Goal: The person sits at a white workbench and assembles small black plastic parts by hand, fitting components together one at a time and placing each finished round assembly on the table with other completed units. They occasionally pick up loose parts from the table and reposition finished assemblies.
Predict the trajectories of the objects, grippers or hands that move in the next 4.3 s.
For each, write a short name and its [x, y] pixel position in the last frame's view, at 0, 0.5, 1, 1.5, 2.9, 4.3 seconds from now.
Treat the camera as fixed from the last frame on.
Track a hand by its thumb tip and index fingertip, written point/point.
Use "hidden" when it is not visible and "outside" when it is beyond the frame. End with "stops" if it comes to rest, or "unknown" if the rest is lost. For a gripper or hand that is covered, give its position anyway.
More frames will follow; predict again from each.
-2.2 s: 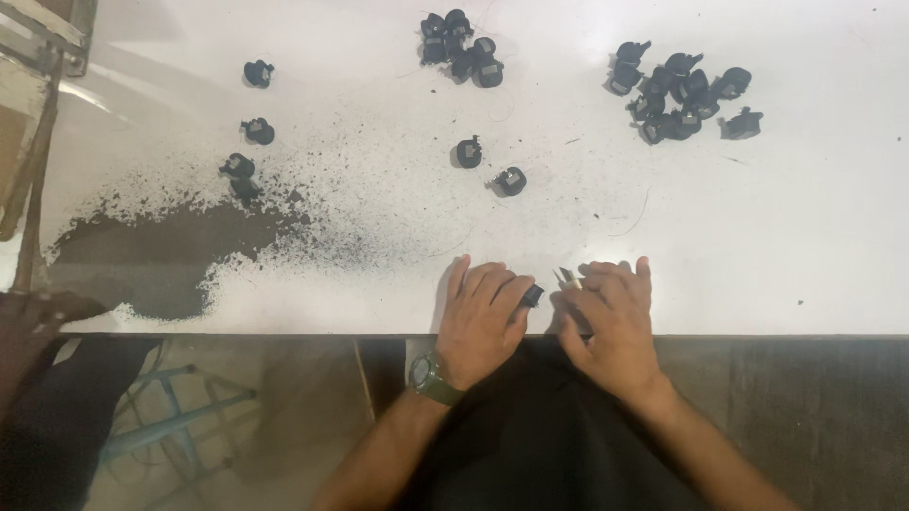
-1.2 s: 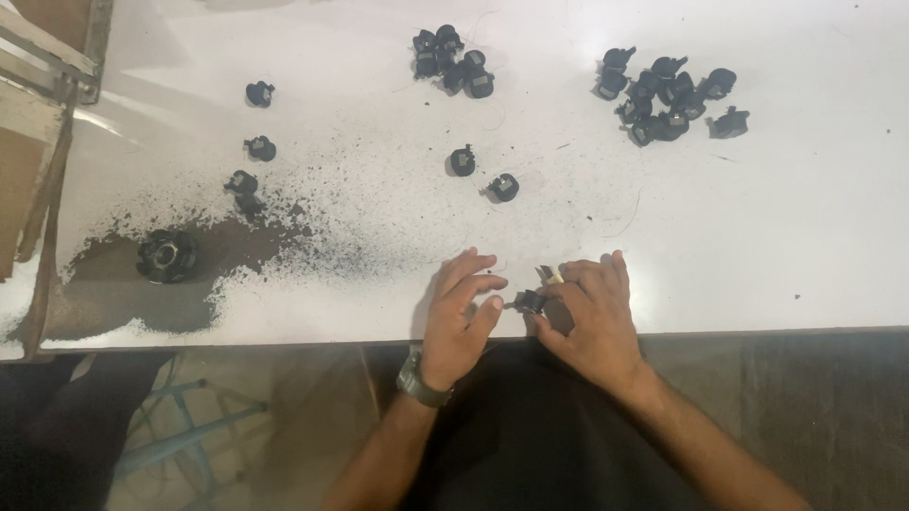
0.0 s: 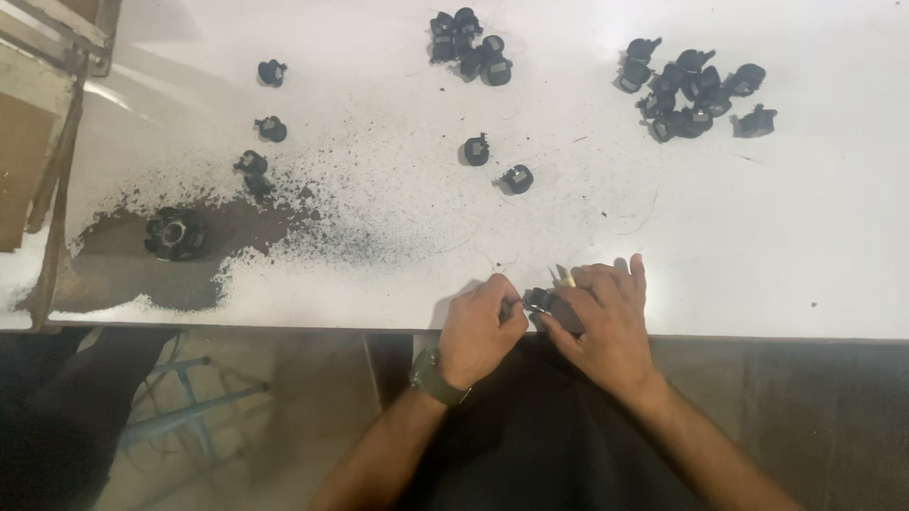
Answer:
small yellow thread snips: [567, 281] [551, 327] [552, 325] [657, 235] [558, 274] [570, 290]
small black plastic bobbin: [538, 301] [538, 300] [540, 296] [741, 158] stops
small black plastic bobbin: [517, 179] [517, 179] [517, 179] [517, 179] [541, 296] [537, 299]
left hand: [521, 304]/[512, 298] [521, 310]/[514, 305] [522, 310]/[515, 305] [518, 225]/[481, 198] [527, 307]/[531, 293] [525, 314]/[524, 306]
right hand: [548, 322]/[560, 291] [546, 331]/[549, 314] [546, 324]/[547, 311] [657, 245]/[675, 229] [548, 312]/[549, 285] [555, 317]/[562, 298]

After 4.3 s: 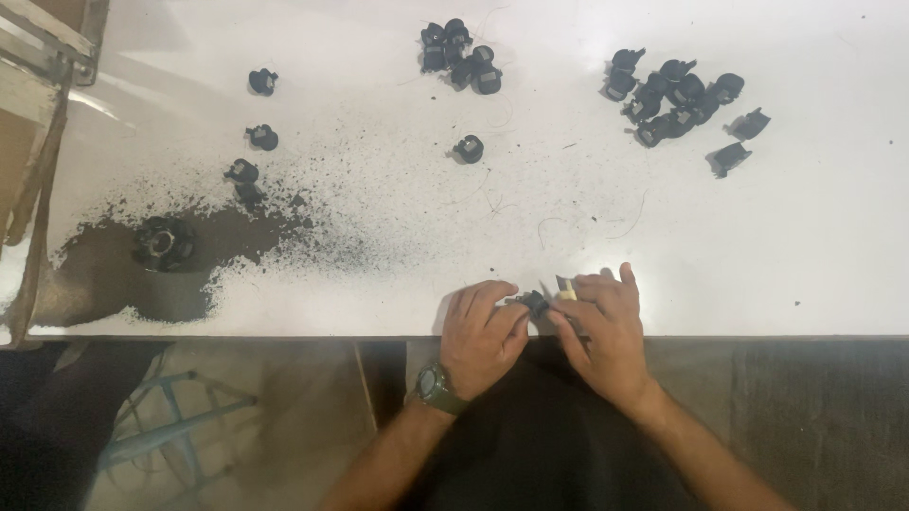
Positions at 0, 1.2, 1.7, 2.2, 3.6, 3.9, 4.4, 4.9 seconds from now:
small yellow thread snips: [565, 292] [547, 340] [547, 336] [550, 338] [554, 301] [544, 287] [546, 293] [551, 293]
left hand: [522, 317]/[521, 310] [512, 327]/[509, 315] [516, 327]/[517, 323] [516, 321]/[516, 314] [511, 321]/[501, 304] [504, 312]/[501, 304] [522, 321]/[521, 310] [507, 312]/[504, 304]
right hand: [551, 319]/[558, 301] [538, 338]/[544, 325] [541, 334]/[542, 320] [541, 335]/[544, 324] [553, 332]/[545, 315] [532, 323]/[539, 293] [538, 331]/[542, 302] [543, 332]/[546, 306]

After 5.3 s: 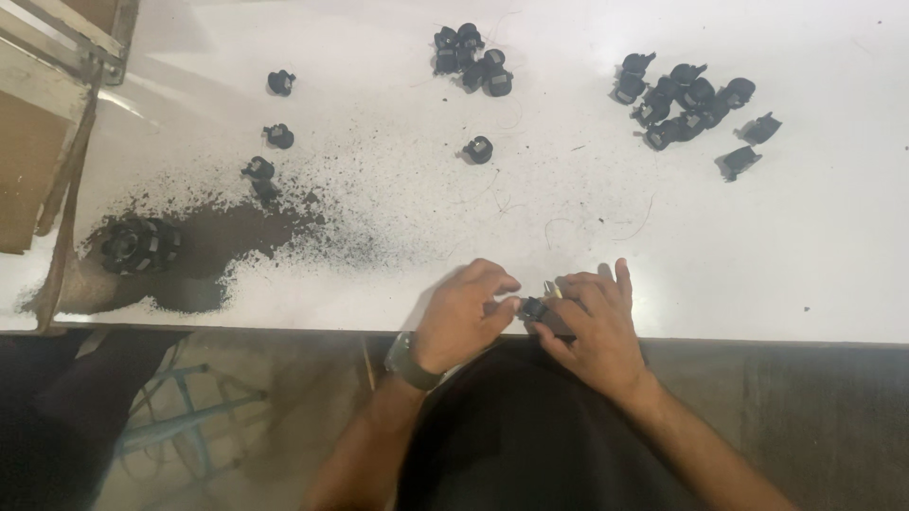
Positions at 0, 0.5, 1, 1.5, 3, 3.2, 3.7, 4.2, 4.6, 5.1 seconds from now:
small yellow thread snips: [551, 291] [553, 291] [556, 331] [554, 331] [569, 258] [540, 280] [551, 290] [555, 290] [559, 288] [574, 305]
small black plastic bobbin: [533, 308] [531, 310] [540, 304] [541, 302] [695, 142] stops
small black plastic bobbin: [479, 150] [479, 150] [479, 150] [479, 150] [522, 295] [527, 306] [538, 308] stops
left hand: [510, 303]/[511, 285] [512, 309]/[513, 304] [522, 314]/[521, 302] [522, 315]/[521, 305] [525, 304]/[525, 288] [523, 320]/[520, 297] [519, 323]/[509, 315] [529, 333]/[516, 317] [515, 327]/[508, 322] [529, 329]/[519, 306]
right hand: [543, 329]/[549, 303] [541, 330]/[544, 301] [551, 333]/[561, 315] [544, 329]/[551, 315] [560, 306]/[562, 268] [533, 329]/[532, 289] [537, 328]/[547, 296] [537, 324]/[551, 296] [537, 326]/[554, 299] [557, 324]/[566, 314]

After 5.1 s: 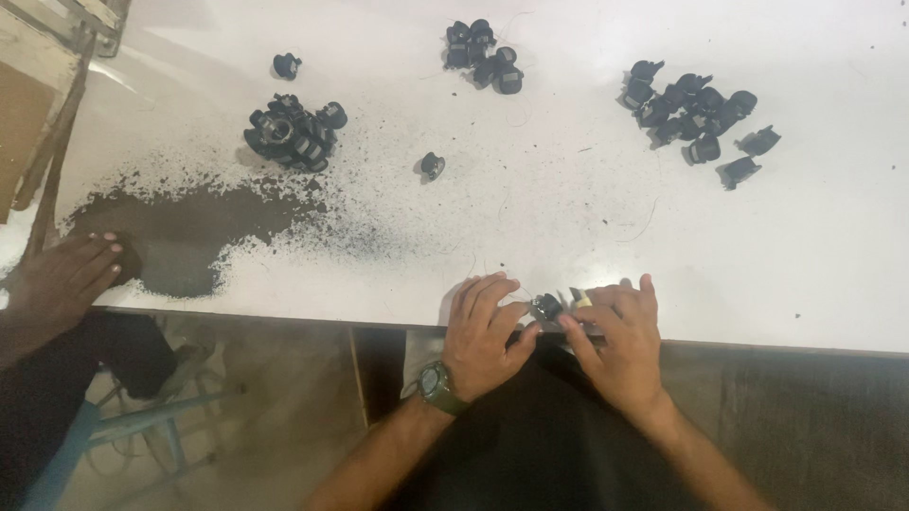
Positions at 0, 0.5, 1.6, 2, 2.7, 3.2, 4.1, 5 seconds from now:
small yellow thread snips: [581, 302] [563, 334] [561, 332] [559, 330] [555, 332] [598, 271] [565, 293] [564, 294]
left hand: [536, 325]/[527, 302] [534, 321]/[529, 304] [538, 319]/[537, 308] [532, 315]/[531, 309] [527, 320]/[527, 311] [535, 317]/[547, 282] [541, 318]/[542, 306] [537, 325]/[540, 315]
right hand: [563, 321]/[574, 311] [561, 339]/[571, 325] [555, 331]/[559, 318] [554, 332]/[561, 324] [549, 329]/[549, 320] [591, 324]/[593, 286] [550, 333]/[561, 303] [548, 333]/[560, 305]

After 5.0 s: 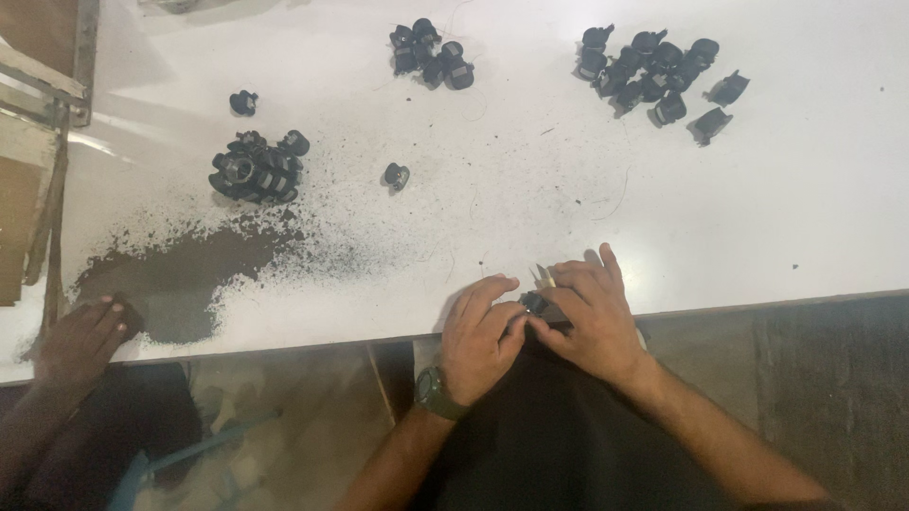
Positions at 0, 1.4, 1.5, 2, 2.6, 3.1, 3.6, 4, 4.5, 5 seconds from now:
small yellow thread snips: [545, 280] [552, 332] [552, 332] [553, 325] [587, 208] [548, 276] [538, 257] [543, 251] [540, 274] [541, 301]
small black plastic bobbin: [534, 302] [541, 302] [542, 302] [543, 301] [719, 69] stops
small black plastic bobbin: [395, 176] [395, 176] [395, 176] [395, 176] [395, 176] [408, 171] [528, 281] [520, 274] [524, 274] [520, 281]
left hand: [520, 316]/[520, 306] [517, 315]/[509, 311] [517, 315]/[508, 309] [522, 314]/[515, 307] [408, 267]/[390, 246] [420, 171]/[403, 149] [511, 298]/[516, 282] [505, 307]/[498, 280] [530, 305]/[510, 281] [515, 301]/[509, 287]
right hand: [536, 321]/[542, 292] [544, 330]/[543, 316] [544, 328]/[545, 316] [547, 323]/[548, 313] [591, 212]/[599, 181] [552, 290]/[543, 279] [534, 300]/[533, 265] [528, 305]/[537, 264] [543, 283]/[547, 261] [536, 301]/[542, 284]

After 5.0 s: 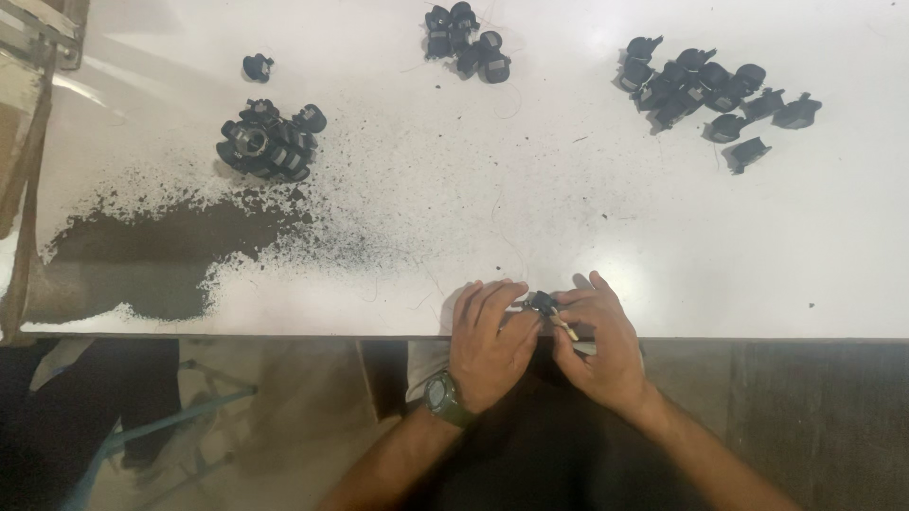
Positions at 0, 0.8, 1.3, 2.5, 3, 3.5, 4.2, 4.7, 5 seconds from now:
small yellow thread snips: [564, 328] [562, 337] [564, 339] [577, 297] [561, 285] [559, 288] [562, 288] [562, 280] [560, 335]
left hand: [535, 325]/[533, 310] [531, 329]/[531, 318] [529, 320]/[527, 312] [517, 319]/[512, 298] [536, 308]/[534, 301] [526, 322]/[527, 316] [540, 317]/[540, 308] [527, 312]/[519, 305] [532, 320]/[524, 314]
right hand: [557, 326]/[567, 311] [554, 335]/[556, 323] [554, 334]/[558, 324] [575, 322]/[570, 308] [548, 326]/[555, 292] [548, 330]/[556, 301] [554, 329]/[558, 299] [553, 326]/[558, 293] [557, 337]/[567, 322]

